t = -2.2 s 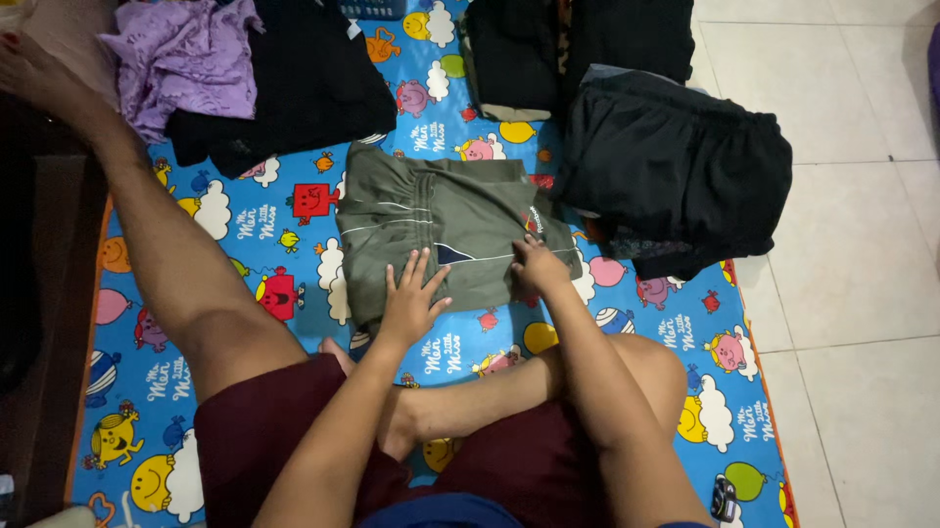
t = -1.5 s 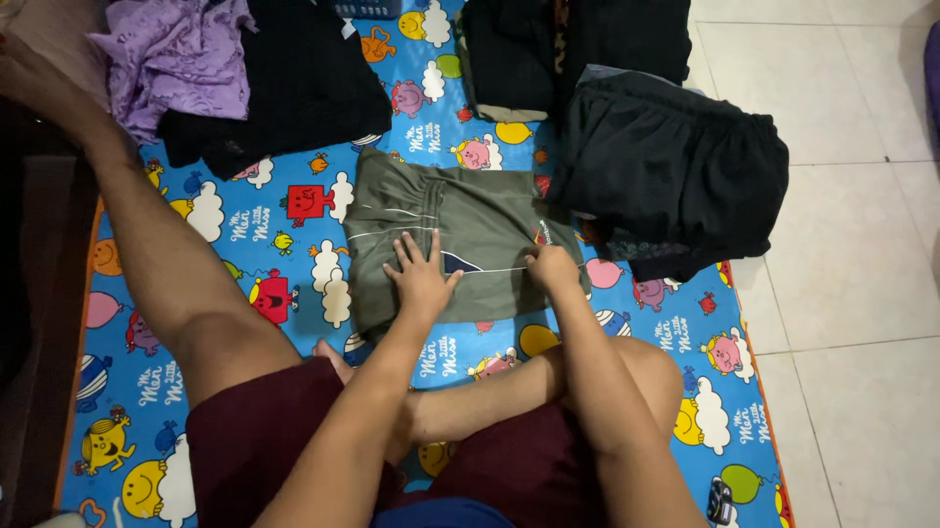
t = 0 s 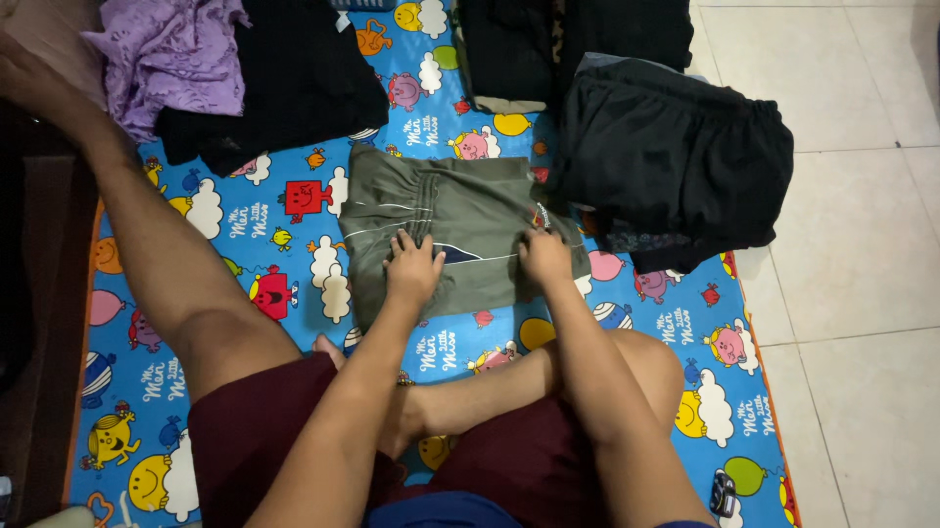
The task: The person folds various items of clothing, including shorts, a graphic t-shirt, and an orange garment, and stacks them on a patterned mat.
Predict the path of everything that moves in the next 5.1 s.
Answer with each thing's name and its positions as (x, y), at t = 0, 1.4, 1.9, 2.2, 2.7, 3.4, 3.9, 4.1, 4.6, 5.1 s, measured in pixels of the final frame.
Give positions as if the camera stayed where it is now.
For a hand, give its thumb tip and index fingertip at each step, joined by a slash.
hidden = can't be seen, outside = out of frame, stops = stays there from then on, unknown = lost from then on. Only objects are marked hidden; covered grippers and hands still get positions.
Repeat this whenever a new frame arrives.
olive green shorts: (452, 235) (434, 241) (433, 243) (433, 241) (431, 241) (430, 242) (426, 241) (422, 241) (418, 242) (411, 245)
left hand: (443, 254)/(427, 239) (311, 258)/(281, 231) (381, 267)/(364, 238) (407, 267)/(399, 231) (432, 286)/(426, 255) (433, 284)/(427, 253) unknown
right hand: (520, 246)/(526, 236) (533, 254)/(549, 223) (534, 254)/(549, 219) (544, 250)/(575, 221) (562, 255)/(574, 264) (547, 246)/(573, 244) (559, 247)/(589, 250) (556, 243)/(585, 244) (531, 221)/(545, 220) (529, 225)/(540, 198)

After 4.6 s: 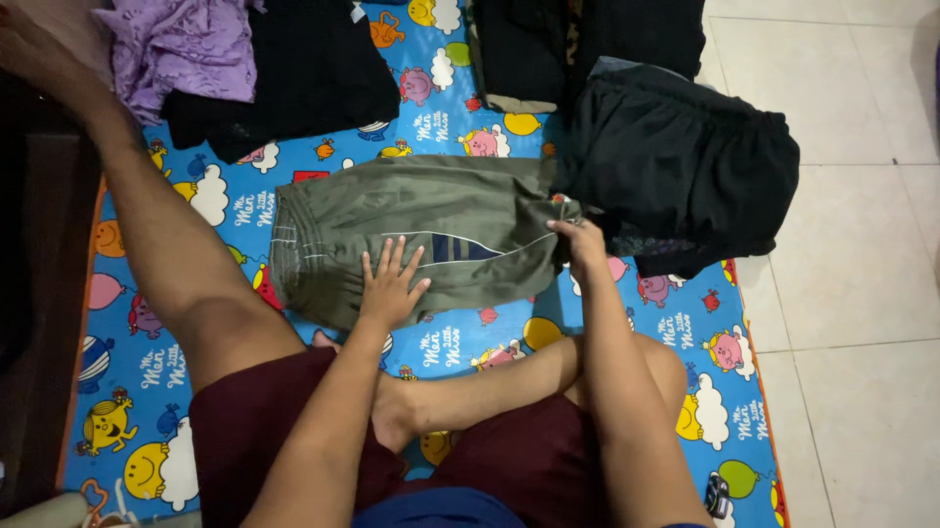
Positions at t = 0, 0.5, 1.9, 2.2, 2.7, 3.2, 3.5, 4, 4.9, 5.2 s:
olive green shorts: (423, 239) (416, 242) (435, 235) (434, 238) (423, 230) (417, 233) (442, 236) (449, 235) (419, 230) (440, 235)
left hand: (430, 279)/(422, 249) (445, 261)/(426, 246) (447, 241)/(442, 222) (337, 227)/(299, 218) (267, 193)/(249, 183) (353, 244)/(312, 222) (388, 257)/(352, 237) (480, 188)/(465, 158) (472, 230)/(463, 196) (517, 227)/(507, 207)
right hand: (537, 222)/(551, 223) (536, 227)/(548, 200) (595, 210)/(578, 231) (583, 221)/(589, 222) (593, 209)/(604, 215) (528, 248)/(557, 241) (589, 235)/(601, 231) (567, 243)/(589, 241) (528, 236)/(551, 240) (567, 227)/(584, 222)

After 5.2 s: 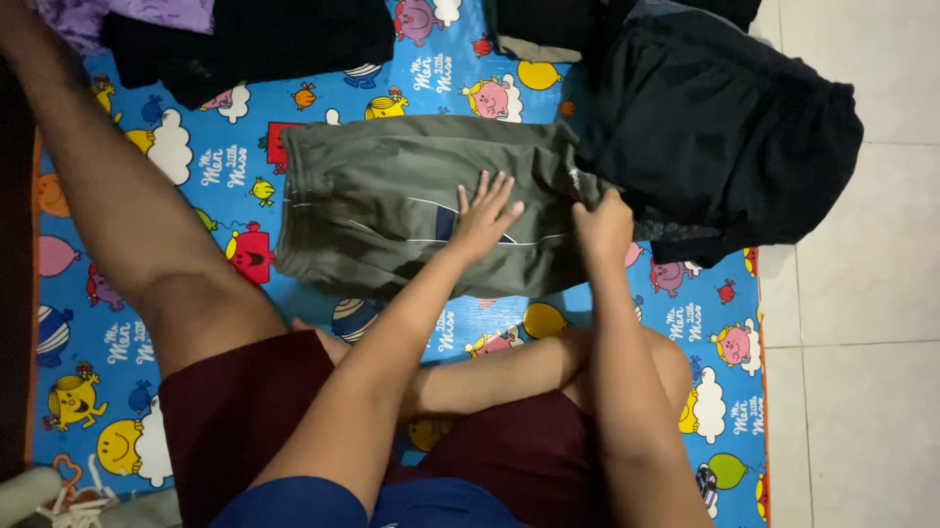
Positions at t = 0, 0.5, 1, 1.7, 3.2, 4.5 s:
olive green shorts: (436, 208) (400, 211) (408, 210) (465, 198) (465, 204) (729, 120)
left hand: (524, 205)/(514, 179) (445, 204)/(433, 199) (457, 204)/(423, 165) (422, 149)/(431, 167) (381, 199)/(379, 170) (406, 214)/(377, 179)
right hand: (581, 208)/(600, 203) (473, 212)/(475, 185) (492, 224)/(534, 200) (457, 214)/(463, 168) (496, 182)/(503, 173) (499, 222)/(512, 183)

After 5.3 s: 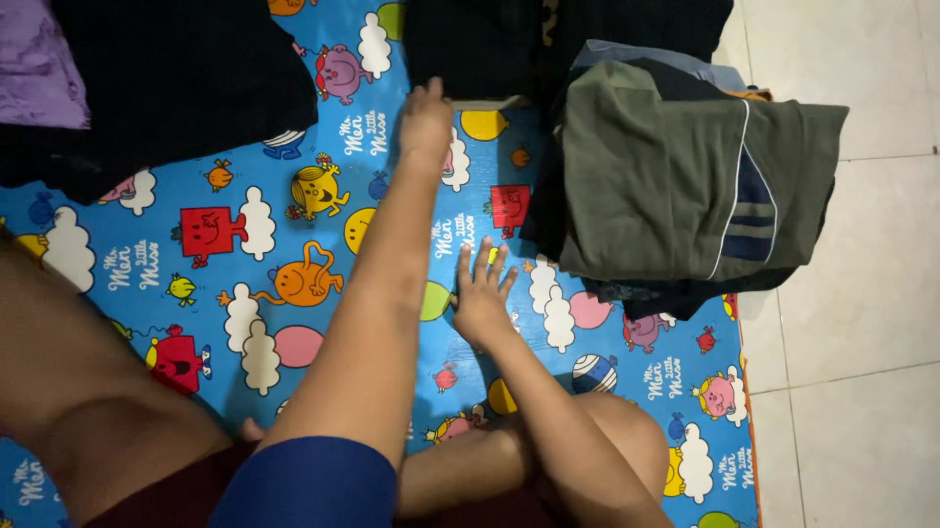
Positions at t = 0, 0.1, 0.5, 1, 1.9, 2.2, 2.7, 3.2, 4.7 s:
black graphic t-shirt: (473, 47) (461, 55) (385, 139) (340, 283) (371, 332) (354, 329) (377, 328) (423, 280) (337, 377)
beige cloth with green floral pattern: (485, 103) (516, 84) (477, 124) (434, 275) (231, 308) (166, 273) (79, 380) stops
left hand: (430, 133)/(443, 105) (424, 123)/(431, 116) (390, 230)/(389, 244) (357, 341)/(364, 332) (291, 264)/(296, 259) (104, 216)/(59, 226) (393, 309)/(354, 278) (279, 281)/(228, 255) (318, 328)/(329, 319)
right hand: (457, 299)/(466, 246) (457, 299)/(467, 246) (451, 301)/(466, 250) (422, 326)/(416, 270) (463, 306)/(464, 294) (474, 288)/(475, 275) (467, 294)/(473, 278) (525, 266)/(536, 255) (458, 327)/(459, 295)

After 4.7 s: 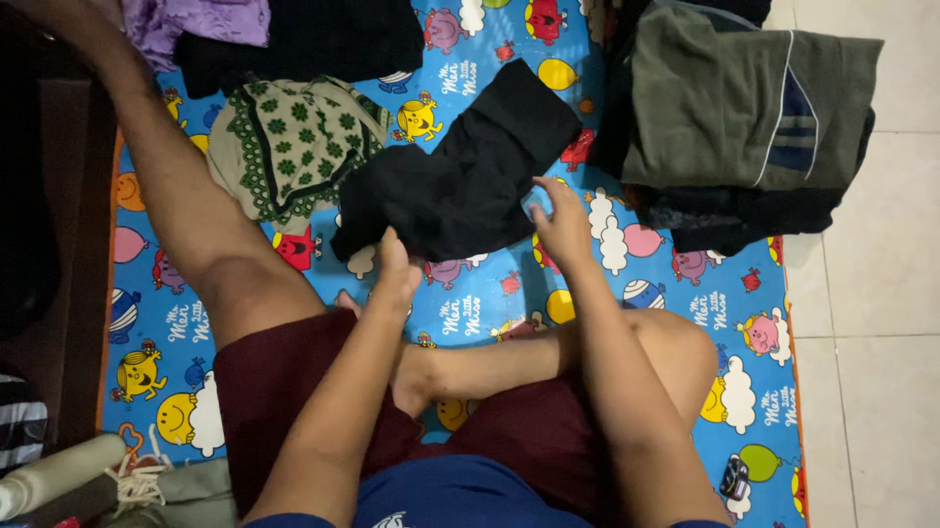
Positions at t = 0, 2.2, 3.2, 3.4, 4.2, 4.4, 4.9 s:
black graphic t-shirt: (455, 179) (489, 122) (455, 145) (454, 145) (427, 118) (407, 110) (448, 154)
left hand: (414, 207)/(420, 204) (360, 212)/(362, 210) (360, 211)/(358, 241) (345, 195)/(348, 224) (183, 114)/(211, 61) (88, 128)/(115, 63) (431, 220)/(414, 249)
right hand: (530, 205)/(532, 179) outside (538, 222)/(542, 183) (543, 217)/(538, 197) (581, 254)/(581, 235) (649, 213)/(651, 208) (576, 185)/(580, 168)

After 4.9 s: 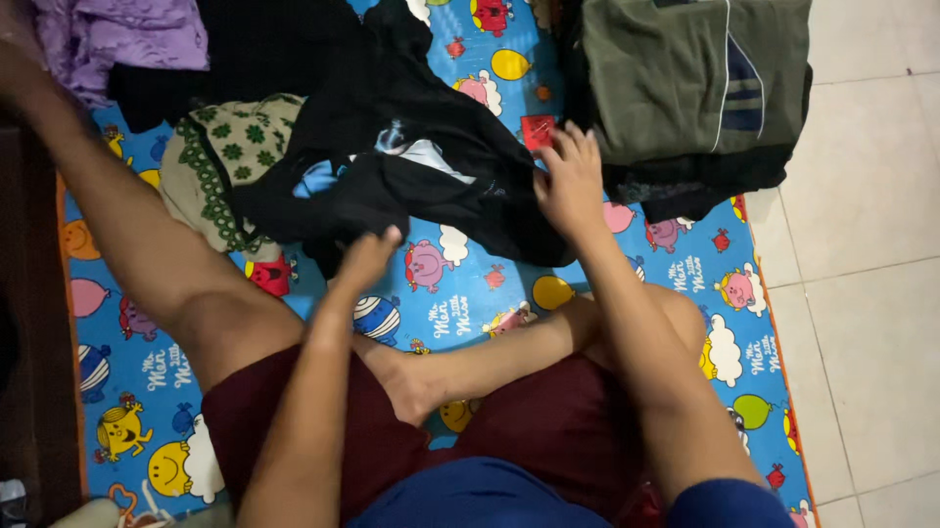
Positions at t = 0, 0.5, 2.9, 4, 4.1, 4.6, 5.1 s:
olive green shorts: (693, 73) (692, 72) (721, 74) stops
black graphic t-shirt: (404, 161) (412, 165) (336, 36) (443, 154) (444, 136) (453, 126) (455, 126)
stack of folded dark shorts: (690, 176) (701, 167) (729, 152) stops
left hand: (396, 230)/(383, 261) (415, 258)/(399, 273) unknown
right hand: (535, 176)/(536, 158) (593, 169)/(578, 127) (825, 42)/(850, 19) (658, 248)/(642, 236) (658, 195)/(644, 188) (639, 173)/(662, 168) (624, 171)/(637, 178)

